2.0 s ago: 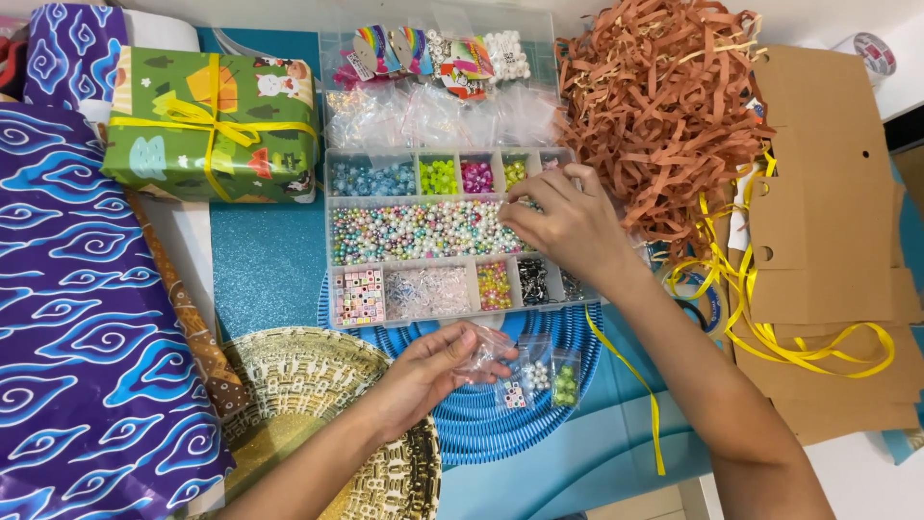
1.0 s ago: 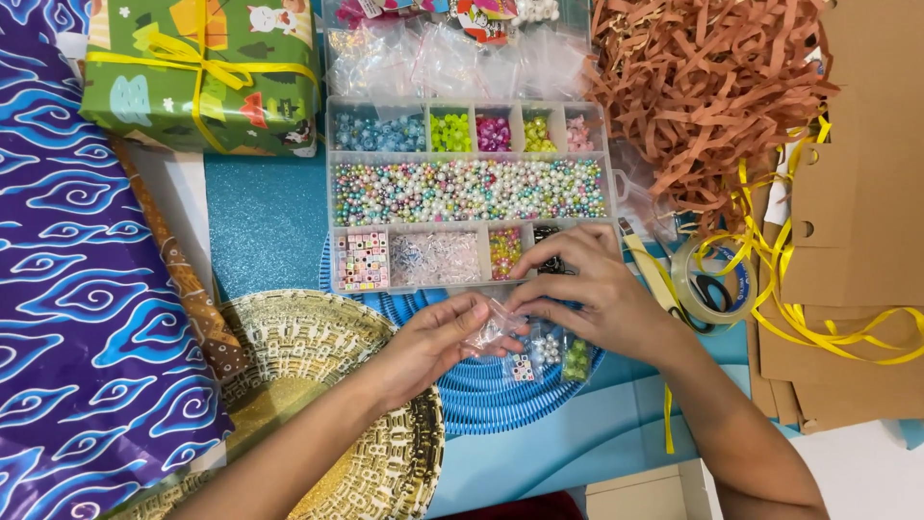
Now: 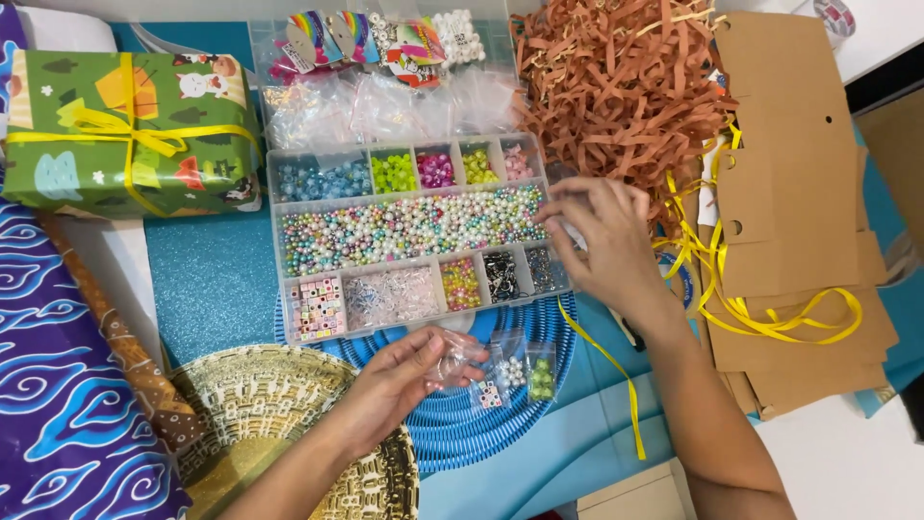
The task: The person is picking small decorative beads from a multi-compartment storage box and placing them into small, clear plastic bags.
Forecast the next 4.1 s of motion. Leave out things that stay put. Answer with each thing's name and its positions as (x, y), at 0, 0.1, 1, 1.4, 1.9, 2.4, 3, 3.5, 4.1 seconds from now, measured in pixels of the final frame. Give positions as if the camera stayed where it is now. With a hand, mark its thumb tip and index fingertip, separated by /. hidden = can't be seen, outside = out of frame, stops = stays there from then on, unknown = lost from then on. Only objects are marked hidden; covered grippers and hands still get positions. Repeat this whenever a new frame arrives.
right hand: (550, 223)/(542, 219) (557, 217)/(544, 216) (523, 233)/(509, 236) (512, 242)/(501, 240) (496, 244)/(490, 242) (491, 247)/(488, 245) (488, 248)/(489, 245) (477, 243)/(470, 243) (470, 248)/(456, 246)

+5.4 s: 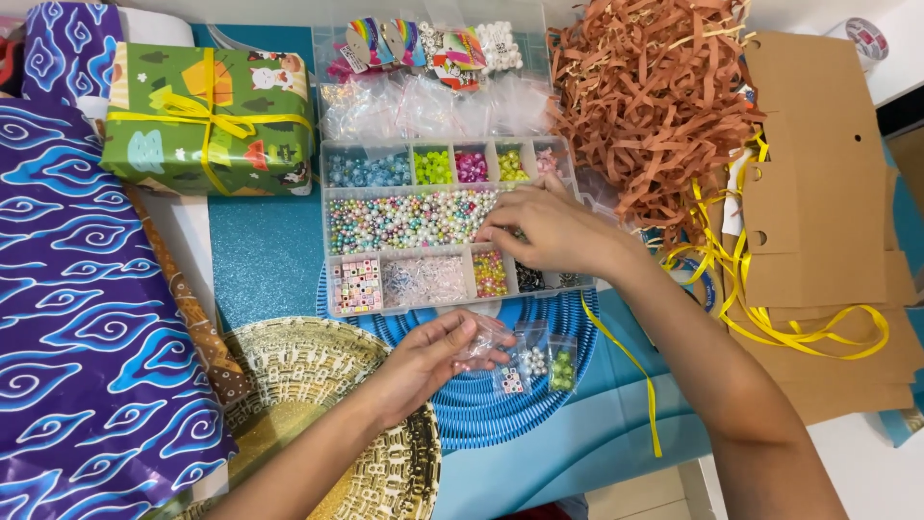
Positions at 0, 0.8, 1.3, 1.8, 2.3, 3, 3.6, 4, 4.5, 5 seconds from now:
right hand: (481, 236)/(487, 245) (478, 242)/(485, 247) (490, 288)/(487, 279) (492, 310)/(487, 307) (492, 314)/(488, 315) (484, 336)/(492, 325) (414, 195)/(385, 200) (415, 204)/(387, 201) (483, 268)/(488, 260) (494, 312)/(487, 306)

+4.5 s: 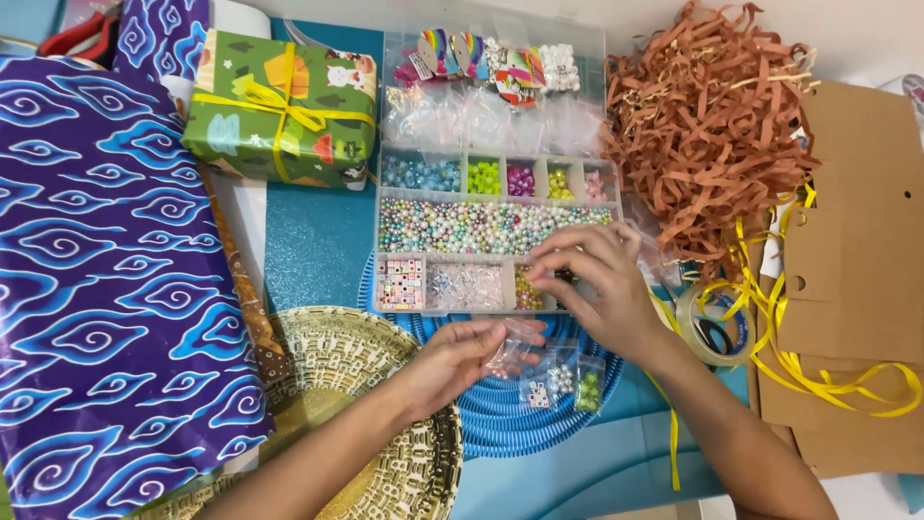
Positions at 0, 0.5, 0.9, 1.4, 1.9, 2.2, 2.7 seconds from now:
right hand: (528, 282)/(534, 274) (534, 326)/(528, 319) (534, 325)/(526, 321) (537, 316)/(529, 312) (539, 315)/(529, 310) (580, 267)/(569, 258) (520, 235)/(475, 214)

